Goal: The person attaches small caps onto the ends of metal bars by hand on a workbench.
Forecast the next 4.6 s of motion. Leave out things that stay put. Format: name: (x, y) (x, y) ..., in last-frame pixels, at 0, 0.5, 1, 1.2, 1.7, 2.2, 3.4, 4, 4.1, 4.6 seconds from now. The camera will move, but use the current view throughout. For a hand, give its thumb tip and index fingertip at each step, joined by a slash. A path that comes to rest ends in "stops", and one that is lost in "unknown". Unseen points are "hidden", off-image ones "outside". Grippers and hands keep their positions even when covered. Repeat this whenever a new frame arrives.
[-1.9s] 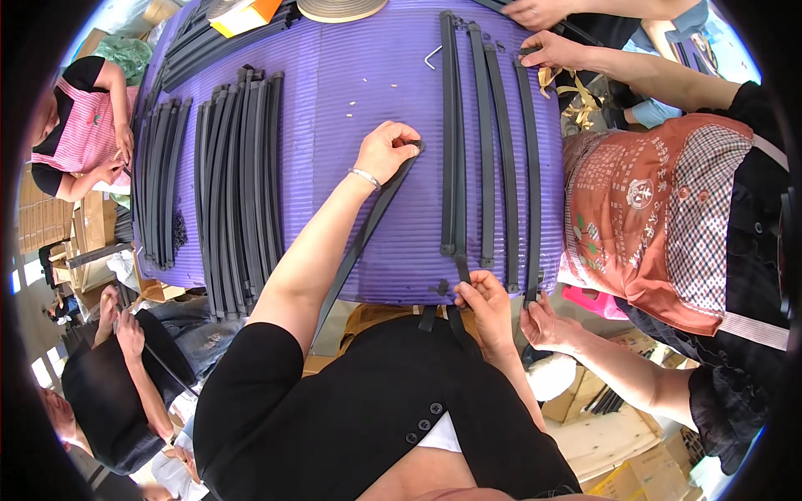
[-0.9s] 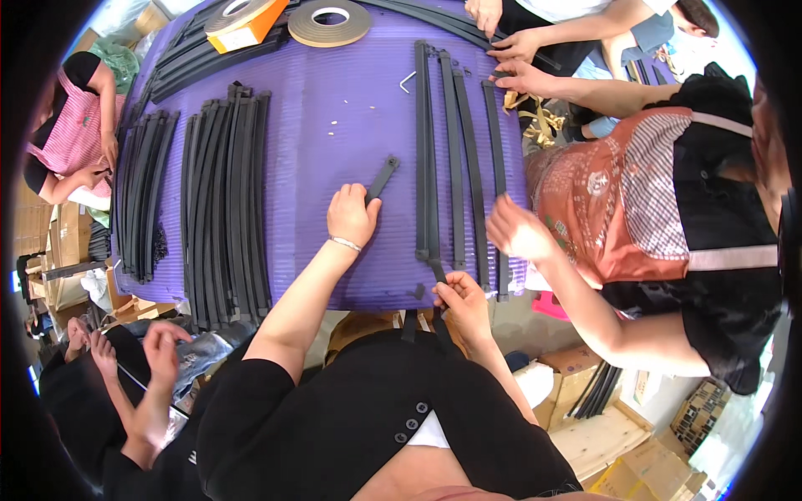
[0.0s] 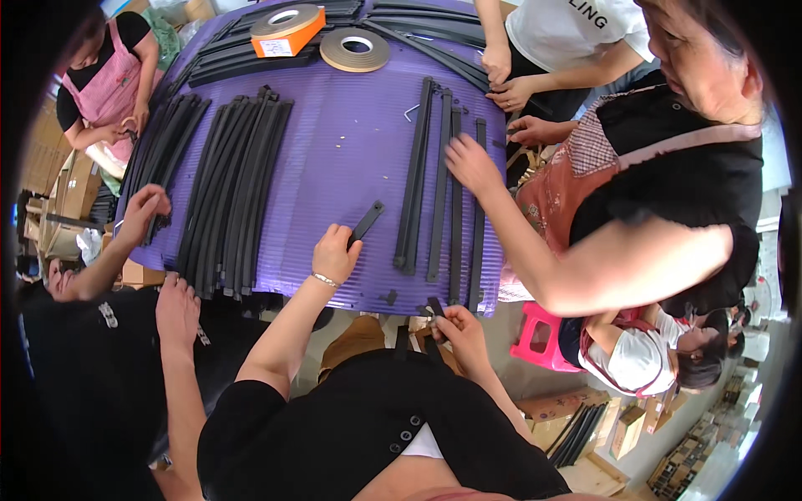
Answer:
long black metal bar: (358, 230) (350, 228) (350, 219) (355, 223) (352, 214) (362, 218) (375, 220) stops
black foam tape strip: (436, 309) (405, 256) (398, 255) (401, 300) (488, 327) (388, 209) (414, 324) (414, 319) (413, 317) (419, 323)
left hand: (359, 241)/(350, 235) (350, 239)/(342, 232) (356, 224)/(347, 214) (359, 228)/(351, 219) (359, 218)/(351, 208) (365, 224)/(358, 211) (373, 234)/(376, 204) stops
right hand: (438, 319)/(439, 317) (386, 217)/(390, 223) (387, 214)/(390, 224) (407, 254)/(410, 262) (524, 343)/(527, 343) (395, 210)/(400, 222) (388, 209)/(393, 222) (387, 211)/(392, 223) (387, 212)/(392, 224) (391, 219)/(399, 222)

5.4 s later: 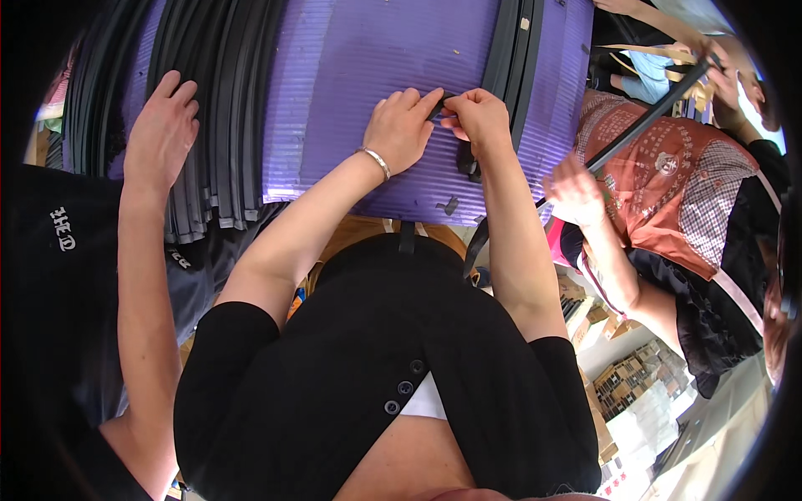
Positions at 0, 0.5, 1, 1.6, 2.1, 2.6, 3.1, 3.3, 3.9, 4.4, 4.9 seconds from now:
long black metal bar: (435, 113) (435, 111) (439, 107) (438, 108) (437, 109) (436, 112) (418, 123) (411, 127) (393, 140) (379, 150) (375, 169)
black foam tape strip: (476, 243) (483, 238) (488, 238) (490, 234) (479, 238) (475, 240) (471, 239) (471, 241) (468, 238) (463, 248) (491, 228)
right hand: (450, 102)/(455, 105) (450, 99)/(458, 99) (464, 95)/(461, 102) (457, 99)/(457, 108) (454, 100)/(457, 109) (454, 105)/(458, 114) (452, 104)/(451, 112) (451, 104)/(448, 108) (450, 104)/(444, 109) (448, 106)/(442, 114) (420, 168)/(427, 158)

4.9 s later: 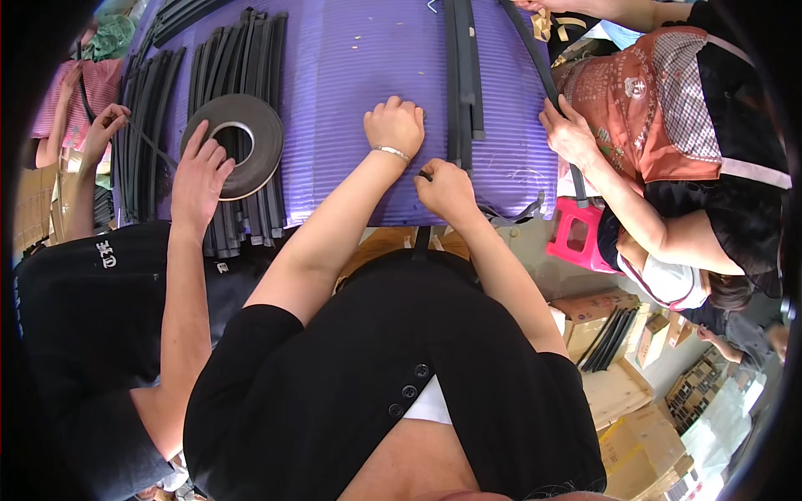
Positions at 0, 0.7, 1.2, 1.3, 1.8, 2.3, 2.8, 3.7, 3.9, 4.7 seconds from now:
long black metal bar: (383, 190) (415, 122) (412, 123) (414, 123) (421, 127) (425, 128) (425, 125) (424, 121) (395, 146) (373, 124)
black foam tape strip: (499, 222) (486, 224) (483, 221) (483, 221) (481, 220) (490, 219) (499, 214) (469, 234) (463, 238) (493, 265)
left hand: (420, 111)/(410, 114) (426, 120)/(414, 111) (425, 122)/(414, 117) (424, 119)/(413, 116) (419, 112)/(411, 116) (425, 113)/(416, 116) (431, 115)/(422, 111) (419, 113)/(402, 111) (389, 153)/(376, 145) (383, 142)/(365, 125)
right hand: (419, 178)/(426, 172) (409, 217)/(413, 206) (404, 221)/(407, 211) unknown

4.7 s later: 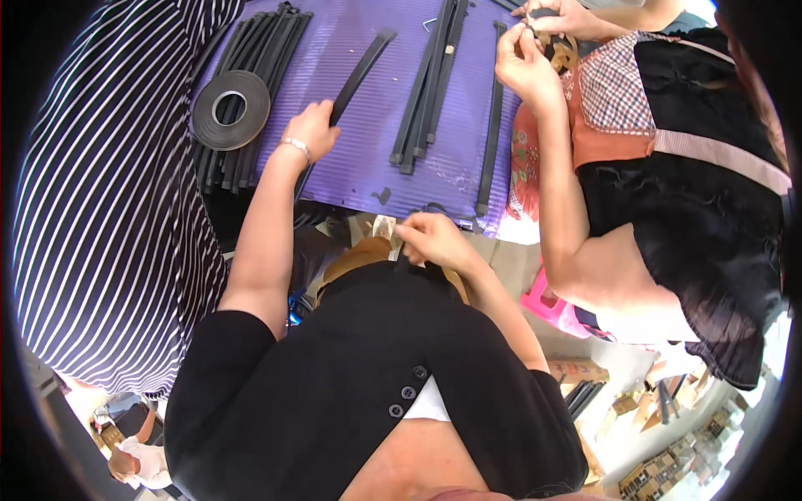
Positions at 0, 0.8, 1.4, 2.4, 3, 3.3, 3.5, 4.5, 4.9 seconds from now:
long black metal bar: (336, 115) (367, 122) (369, 113) stops
black foam tape strip: (403, 257) (450, 235) (453, 246) (442, 260) (425, 241) (423, 230) (419, 222) stops
left hand: (335, 129)/(326, 113) (388, 91)/(374, 79) (453, 256)/(452, 242) (438, 264)/(437, 257) (394, 51)/(388, 32) (406, 47)/(403, 26) (406, 47)/(403, 29) (403, 51)/(396, 28) (404, 45)/(402, 27)
right hand: (398, 227)/(401, 237) (477, 292)/(484, 271) (442, 282)/(453, 242) (440, 276)/(450, 263) (431, 247)/(432, 245) (425, 235)/(427, 234) (427, 224)/(429, 224) stops

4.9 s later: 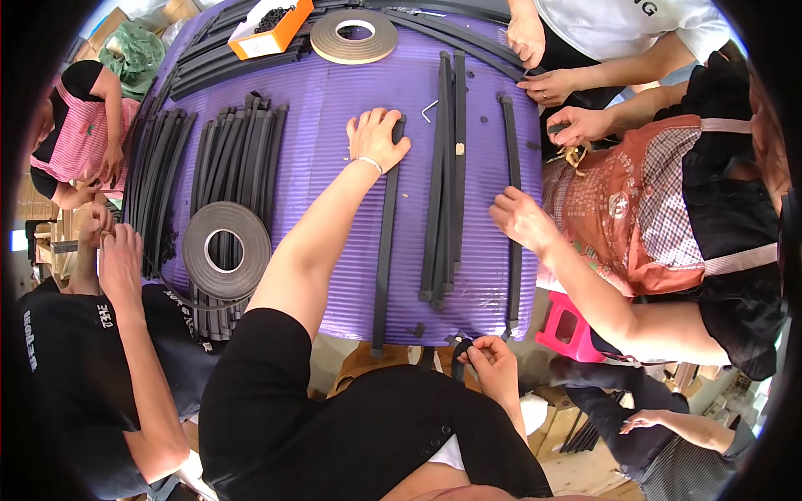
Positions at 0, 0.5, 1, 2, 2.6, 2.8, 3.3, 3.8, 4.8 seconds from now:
black foam tape strip: (460, 347) (461, 351) (465, 354) (478, 361) (474, 362) (470, 369) (462, 384) (465, 405) (455, 402)
small black cap: hidden hidden hidden hidden hidden hidden (400, 261) (359, 321) (385, 348)
left hand: (403, 138)/(398, 115) (406, 156)/(382, 128) (400, 174)/(386, 163) (472, 86)/(473, 86) (477, 66)/(475, 66) (478, 78)/(478, 77) (394, 255)/(403, 253) (354, 323)/(356, 320) (383, 352)/(380, 345)
right hand: (471, 348)/(472, 345) (478, 351)/(478, 349) (473, 357)/(474, 355) (486, 371)/(488, 367) (479, 374)/(482, 371) (477, 375)/(479, 372) (467, 389)/(468, 386) (471, 409)/(472, 407) (461, 403)/(462, 401)

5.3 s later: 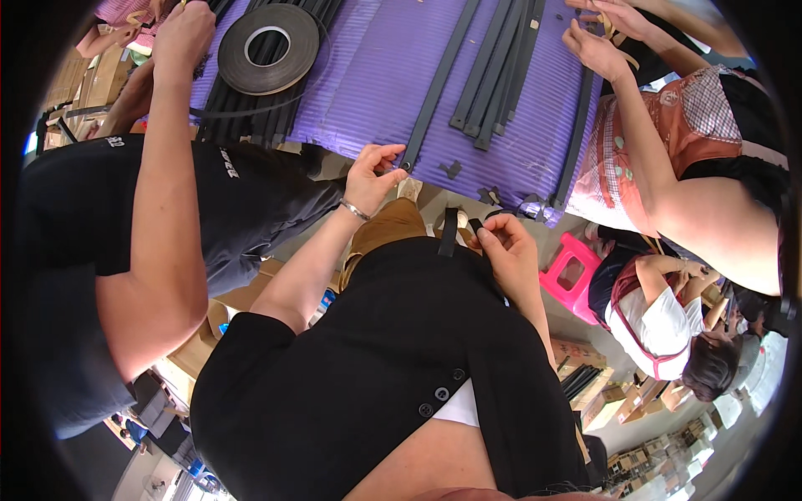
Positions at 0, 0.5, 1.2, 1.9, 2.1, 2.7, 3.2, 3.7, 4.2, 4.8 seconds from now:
black foam tape strip: (477, 227) (473, 221) (472, 207) (440, 192) (431, 187) (419, 175) stops
left hand: (404, 172)/(402, 148) (407, 159)/(396, 167) (408, 162)/(397, 169) (408, 153)/(394, 166) (407, 153)/(396, 165) (409, 173)/(409, 170) (407, 165)/(406, 170) (405, 158)/(402, 162) stops
right hand: (482, 230)/(482, 229) (477, 224)/(480, 223) (476, 210)/(477, 209) (446, 195)/(450, 196) (436, 189)/(440, 189) (428, 178)/(428, 180) (437, 168)/(442, 163) (434, 164)/(437, 163) stops

